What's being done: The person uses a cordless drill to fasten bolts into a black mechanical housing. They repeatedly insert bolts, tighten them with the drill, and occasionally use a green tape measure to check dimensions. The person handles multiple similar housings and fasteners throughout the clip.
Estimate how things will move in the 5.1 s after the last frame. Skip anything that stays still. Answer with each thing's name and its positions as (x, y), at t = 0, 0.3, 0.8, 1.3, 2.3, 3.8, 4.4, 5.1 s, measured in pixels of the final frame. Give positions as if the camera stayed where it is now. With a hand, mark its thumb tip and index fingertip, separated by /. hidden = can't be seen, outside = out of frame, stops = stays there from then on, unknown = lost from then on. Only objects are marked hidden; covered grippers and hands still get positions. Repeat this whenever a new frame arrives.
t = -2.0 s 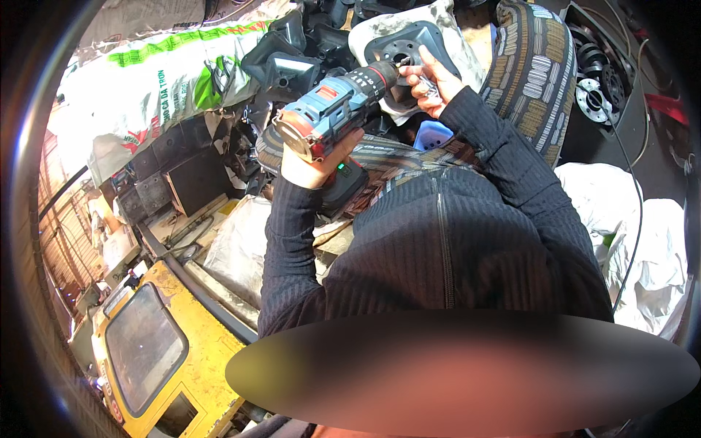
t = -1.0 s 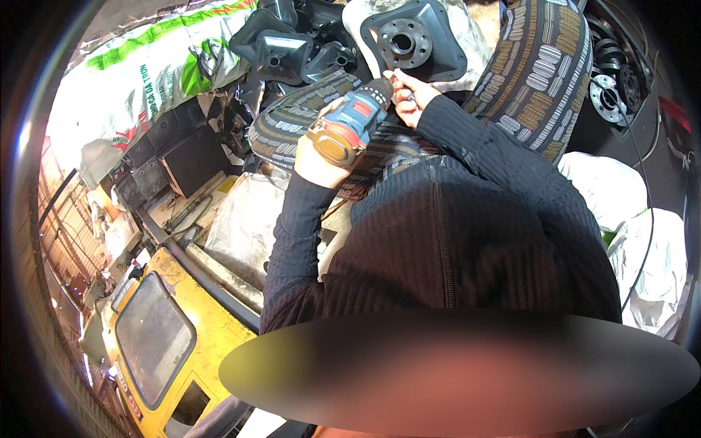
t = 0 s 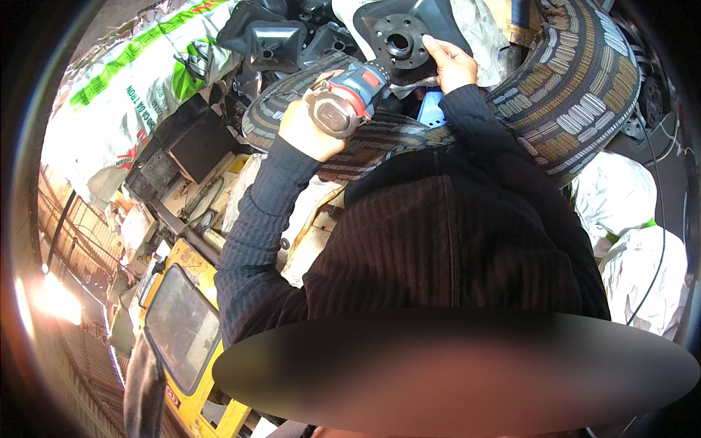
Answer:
blue and red cordless drill: (344, 100) (343, 94) (354, 129) (370, 131) (355, 101) (343, 105) (333, 118) (320, 105)
handful of small silver bolts: hidden hidden (456, 65) (448, 69) hidden (464, 59) (441, 87) (433, 76)
left hand: (354, 125)/(337, 87) (361, 118)/(345, 84) (384, 158)/(363, 120) (393, 153)/(380, 125) (371, 123)/(356, 93) (376, 137)/(354, 104) (364, 153)/(347, 115) (350, 137)/(337, 122)
right hand: (425, 42)/(423, 43) (426, 42)/(427, 42) (459, 40)/(441, 28) (441, 49)/(427, 32) (451, 45)/(444, 38) (454, 36)/(443, 26) (428, 64)/(413, 53) (425, 45)/(412, 53)

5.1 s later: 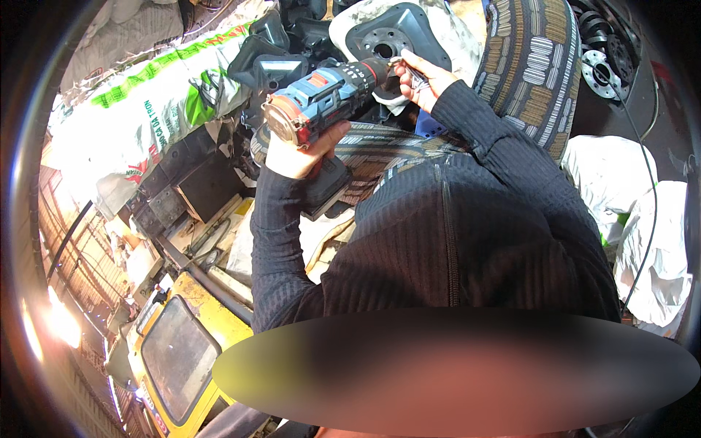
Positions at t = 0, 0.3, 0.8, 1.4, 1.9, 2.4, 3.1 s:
blue and red cordless drill: (318, 102) (321, 104) (357, 118) (332, 72) (342, 67) (341, 64) (371, 184)
black square housing with fitted flange: (395, 43) (395, 43) (395, 43) (395, 47) (398, 46) (397, 46) outside
left hand: (346, 129)/(334, 119) (346, 132)/(332, 107) (369, 143)/(345, 87) (348, 98)/(333, 69) (348, 84)/(342, 57) (339, 87)/(339, 66) (377, 202)/(358, 162)
right hand: (408, 55)/(398, 64) (403, 55)/(398, 62) (402, 52)/(395, 57) (413, 57)/(412, 64) (402, 65)/(407, 65) (400, 67)/(407, 67) outside

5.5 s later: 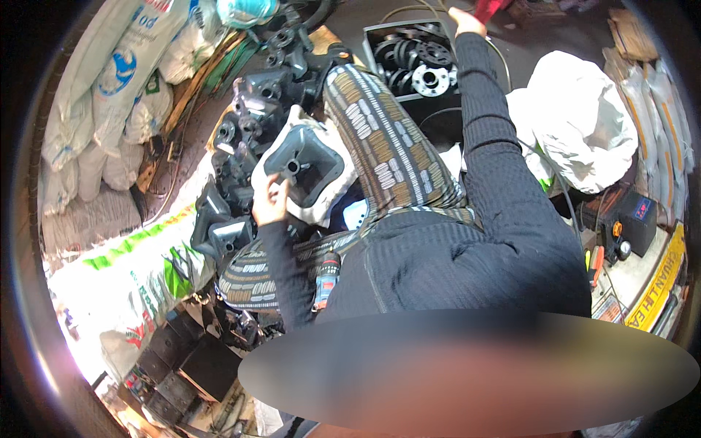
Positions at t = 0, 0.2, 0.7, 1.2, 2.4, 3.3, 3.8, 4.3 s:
blue and red cordless drill: (325, 285) (325, 285) (331, 283) (332, 278) (279, 248) (272, 252) (270, 252) (283, 246)
round metal flange with holes: hidden (432, 53) (427, 27) (295, 159) (286, 166) stops
handful of small silver bolts: hidden hidden hidden hidden (308, 180) (313, 185) (313, 194) (318, 194)
left hand: (285, 185)/(276, 178) (283, 255)/(281, 246) (348, 297)/(321, 289) (353, 287)/(310, 270) (301, 253)/(292, 244) (296, 260)/(288, 252) (297, 262)/(287, 254) (297, 252)/(280, 234)
right hand: (446, 20)/(445, 13) (434, 59)/(442, 54) (426, 31)/(435, 27) (300, 150)/(309, 145) (299, 169)/(287, 169) (297, 169)/(293, 177) (293, 178)/(293, 188) (296, 180)/(294, 192)

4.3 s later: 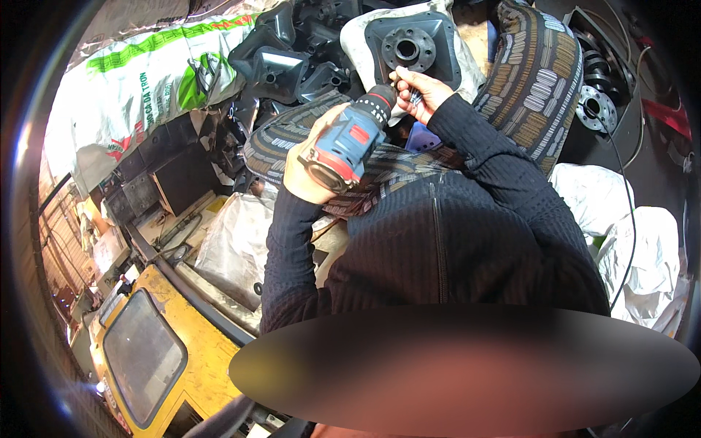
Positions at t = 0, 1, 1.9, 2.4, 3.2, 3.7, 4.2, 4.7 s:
blue and red cordless drill: (348, 140) (317, 69) (326, 45) (332, 45) (323, 72) (351, 122) (363, 128) (362, 87)
handful of small silver bolts: (415, 99) hidden hidden hidden hidden (434, 93) (428, 101) hidden
left hand: (358, 154)/(353, 123) (337, 96)/(319, 71) (338, 67)/(332, 38) (329, 58)/(337, 39) (346, 97)/(337, 74) (370, 153)/(365, 122) (371, 145)/(369, 116) (375, 115)/(364, 81)
right hand: (403, 68)/(391, 77) (419, 51)/(421, 56) (410, 63)/(417, 72) (413, 67)/(424, 78) (434, 60)/(432, 62) (433, 70)/(421, 64) (422, 75)/(410, 72) (417, 74)/(416, 78)

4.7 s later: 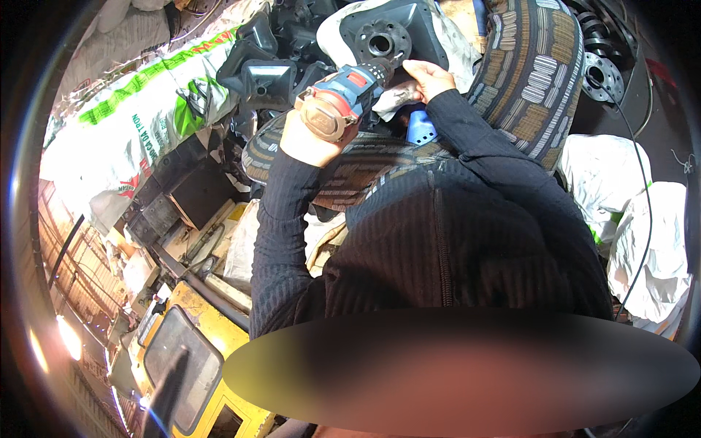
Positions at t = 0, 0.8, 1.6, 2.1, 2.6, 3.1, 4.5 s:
blue and red cordless drill: (342, 97) (344, 75) (346, 90) (321, 104) (318, 112) (316, 111) (337, 86)
left hand: (361, 124)/(343, 90) (343, 113)/(327, 77) (345, 117)/(335, 84) (338, 128)/(327, 98) (336, 133)/(326, 109) (340, 133)/(329, 106) (352, 115)/(340, 87)
right hand: (404, 64)/(404, 67) (395, 70)/(401, 73) (401, 61)/(408, 55) (410, 45)/(416, 47) (414, 40)/(418, 46) (413, 41)/(416, 49) (405, 44)/(412, 52)

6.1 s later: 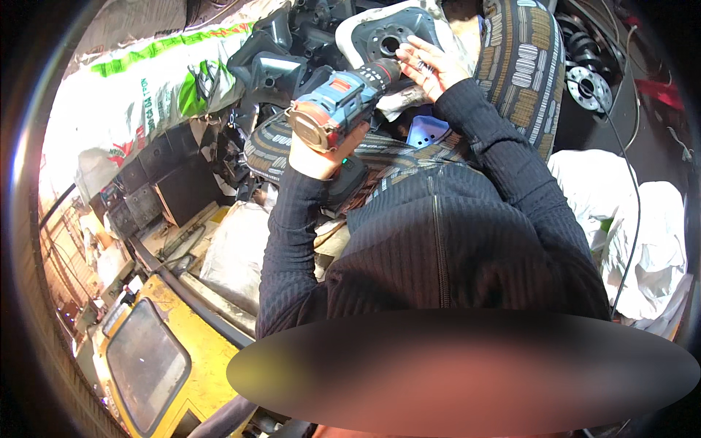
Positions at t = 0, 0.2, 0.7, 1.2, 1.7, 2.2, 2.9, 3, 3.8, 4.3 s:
blue and red cordless drill: (338, 105) (335, 107) (344, 114) (340, 119) (320, 118) (330, 126) (331, 94) (331, 88) (336, 78) (325, 93)
handful of small silver bolts: (425, 69) (417, 71) (408, 81) (403, 70) (398, 72) (398, 77) hidden hidden hidden hidden
left hand: (361, 126)/(351, 112) (357, 128)/(348, 111) (356, 133)/(349, 105) (353, 134)/(347, 107) (343, 135)/(334, 114) (346, 143)/(342, 117) (346, 118)/(332, 91) (345, 112)/(332, 83) (346, 100)/(338, 77) (346, 122)/(337, 104)
right hand: (426, 46)/(415, 38) (410, 46)/(398, 41) (392, 55)/(377, 59) (401, 48)/(387, 50) (395, 56)/(389, 54) (391, 60)/(384, 62) (417, 64)/(410, 59) (420, 58)/(413, 53) (418, 52)/(415, 53) (416, 53)/(408, 54)

